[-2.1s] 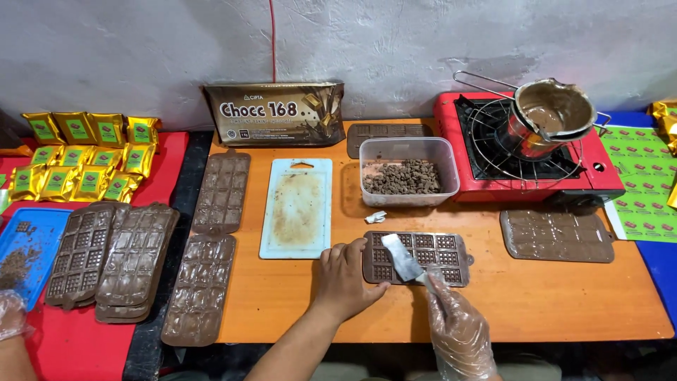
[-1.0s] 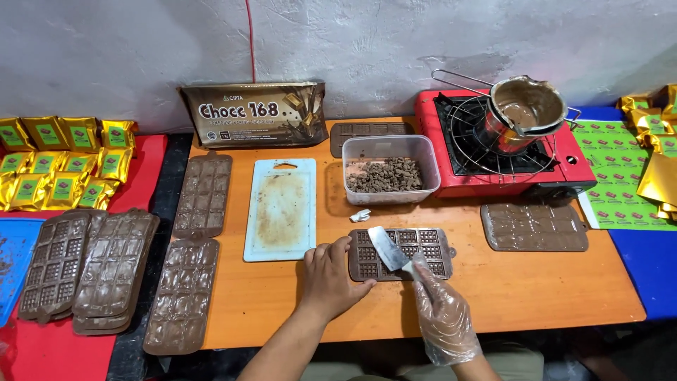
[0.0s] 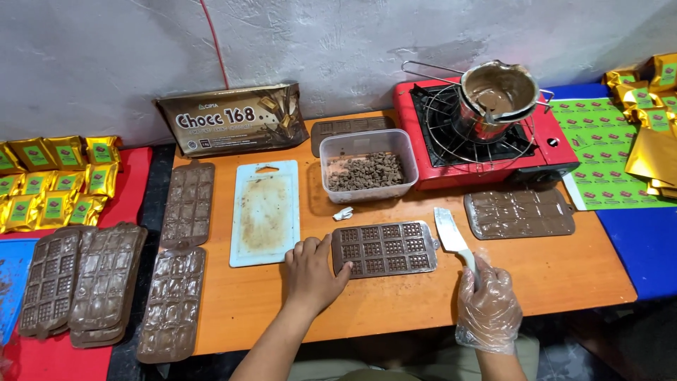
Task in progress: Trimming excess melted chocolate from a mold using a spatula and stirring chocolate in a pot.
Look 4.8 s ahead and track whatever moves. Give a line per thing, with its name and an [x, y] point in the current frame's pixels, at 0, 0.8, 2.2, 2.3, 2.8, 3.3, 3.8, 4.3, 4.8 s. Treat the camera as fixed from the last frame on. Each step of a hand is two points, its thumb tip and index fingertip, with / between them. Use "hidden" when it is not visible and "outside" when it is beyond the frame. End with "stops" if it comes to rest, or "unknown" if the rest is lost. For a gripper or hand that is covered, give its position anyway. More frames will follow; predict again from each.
left hand: [350, 265]/[328, 236] [345, 266]/[334, 234] [334, 284]/[336, 284] [334, 284]/[337, 284] [330, 285]/[335, 284] [336, 281]/[335, 286] [340, 285]/[335, 286] [331, 286]/[335, 282] [331, 285]/[335, 283]
right hand: [469, 267]/[477, 256] [417, 237]/[417, 220] [343, 318]/[351, 275] [339, 323]/[347, 278] [339, 312]/[342, 257] [332, 294]/[340, 243] [330, 293]/[349, 229] [351, 290]/[382, 235] [357, 307]/[372, 249]

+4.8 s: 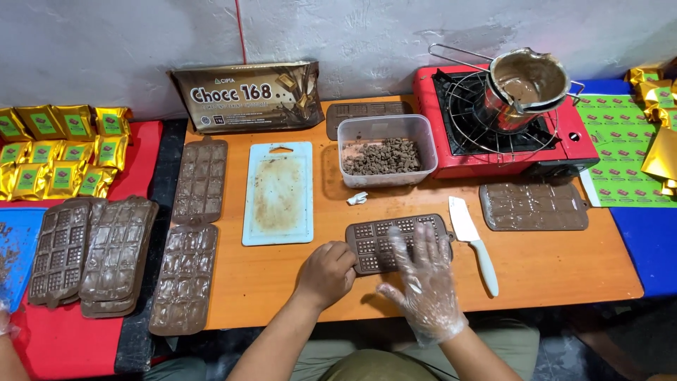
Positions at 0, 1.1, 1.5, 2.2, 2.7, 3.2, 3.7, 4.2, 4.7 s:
right hand: [375, 288]/[393, 232] [390, 276]/[410, 230] [397, 246]/[434, 207] [425, 277]/[449, 235] [420, 273]/[442, 238] [403, 249]/[422, 216] [408, 283]/[419, 248] [379, 289]/[386, 237] [357, 268]/[359, 217]

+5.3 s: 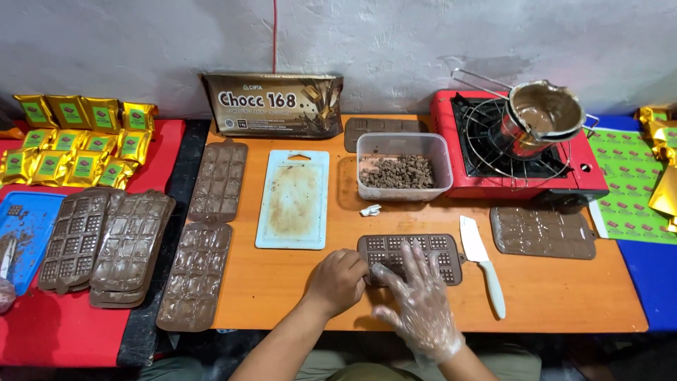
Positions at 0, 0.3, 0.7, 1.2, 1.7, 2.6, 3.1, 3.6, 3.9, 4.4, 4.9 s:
white-handled spatula knife: [483, 264] [483, 264] [483, 264] [483, 264] [483, 264] [471, 262] [389, 260] [405, 271] [410, 281] [425, 288] [427, 268]
brown waffle-pattern silicone mold: [409, 259] [411, 258] [423, 243] [407, 258] [400, 262] stops
left hand: [356, 276]/[360, 273] [368, 272]/[372, 266] [386, 235]/[387, 235] [359, 241]/[355, 232] [356, 257]/[345, 238] [368, 289]/[347, 258] stops
right hand: [372, 312]/[375, 262] [383, 306]/[399, 263] [461, 257]/[462, 253] [444, 252]/[457, 232] [444, 259]/[454, 256] [475, 282]/[484, 261] [403, 279]/[398, 256] [419, 282]/[413, 261] [418, 299]/[415, 274] [441, 307]/[435, 285] [443, 272]/[432, 255]

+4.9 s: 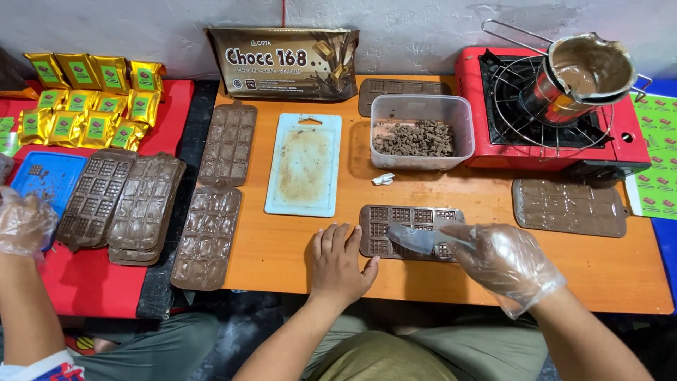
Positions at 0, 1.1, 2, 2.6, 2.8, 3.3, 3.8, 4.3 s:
white-handled spatula knife: [439, 241] [445, 249] [427, 270] [464, 283] [485, 278] [488, 281] [469, 280] [454, 278]
right hand: [455, 246]/[445, 229] [456, 257]/[451, 240] [439, 284]/[444, 270] [473, 298]/[479, 284] [491, 295]/[501, 280] [492, 299]/[503, 285] [474, 298]/[484, 283] [460, 296]/[468, 280]

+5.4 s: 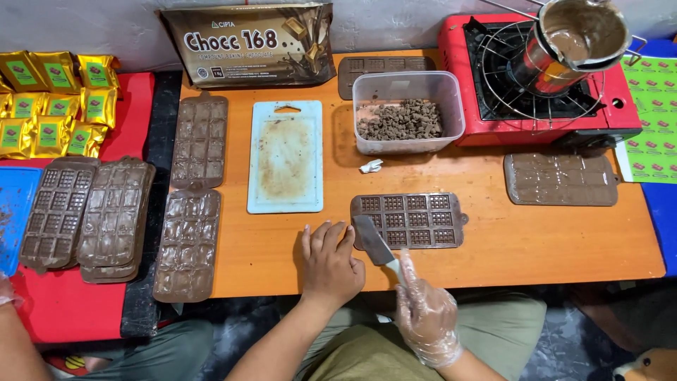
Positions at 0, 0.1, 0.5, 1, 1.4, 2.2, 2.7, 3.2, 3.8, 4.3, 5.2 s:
white-handled spatula knife: [390, 264] [392, 261] [407, 255] [481, 249] [480, 242] [468, 231] [423, 225] [391, 226] [392, 222] [390, 234] [397, 257]
left hand: [353, 260]/[352, 231] [352, 260]/[351, 230] [348, 261]/[350, 231] [408, 249]/[390, 204] [420, 248]/[399, 200] [383, 246]/[349, 203] [375, 258]/[345, 213] [367, 253]/[346, 221] [362, 253]/[345, 223] [363, 249]/[329, 213] [350, 253]/[328, 215]
right hand: [404, 284]/[408, 259] [406, 282]/[410, 256] [416, 278]/[424, 253] [489, 272]/[500, 250] [488, 264]/[498, 241] [476, 255]/[482, 232] [434, 249]/[436, 219] [404, 248]/[404, 220] [407, 243]/[404, 218] [408, 252]/[399, 229] [417, 272]/[407, 247]

